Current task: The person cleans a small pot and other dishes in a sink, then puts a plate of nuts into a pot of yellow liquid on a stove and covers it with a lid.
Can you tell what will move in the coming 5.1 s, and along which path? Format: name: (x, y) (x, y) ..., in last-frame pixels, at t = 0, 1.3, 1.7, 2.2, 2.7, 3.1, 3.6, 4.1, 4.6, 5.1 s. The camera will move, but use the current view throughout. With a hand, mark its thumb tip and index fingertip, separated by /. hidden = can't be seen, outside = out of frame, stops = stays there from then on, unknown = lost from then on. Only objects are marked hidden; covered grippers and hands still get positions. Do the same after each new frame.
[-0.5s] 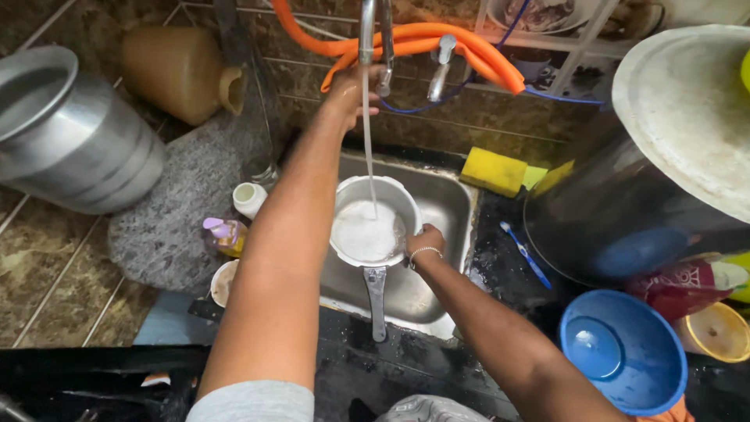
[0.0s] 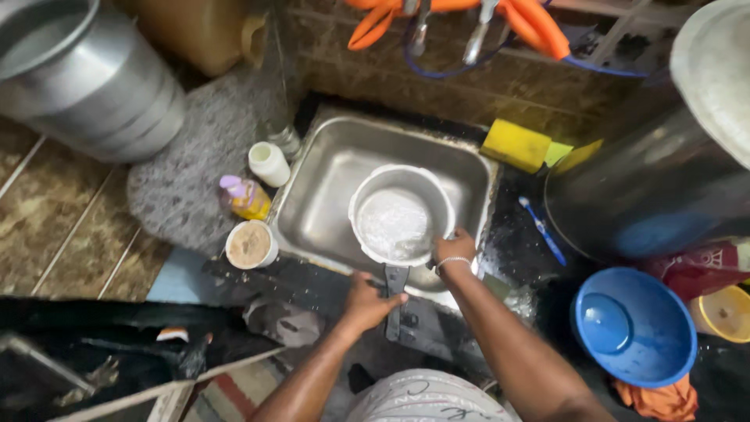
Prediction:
small metal pot with long handle: (402, 216) (368, 279) (362, 284) (358, 290) (361, 291) (358, 293) (355, 294) stops
left hand: (407, 298)/(378, 276) (341, 338)/(319, 310) (334, 344)/(321, 314) (333, 349)/(321, 318) (341, 349)/(316, 323) (350, 353)/(319, 330) (347, 357)/(320, 331) (343, 352)/(318, 328) stops
right hand: (437, 237)/(447, 230) (360, 280)/(359, 272) (364, 285)/(365, 282) (386, 273)/(391, 272) (370, 276)/(371, 260) (369, 275)/(367, 271) (357, 272)/(361, 269) (362, 291)/(360, 285) (375, 277)/(375, 275) (360, 255)/(364, 244)

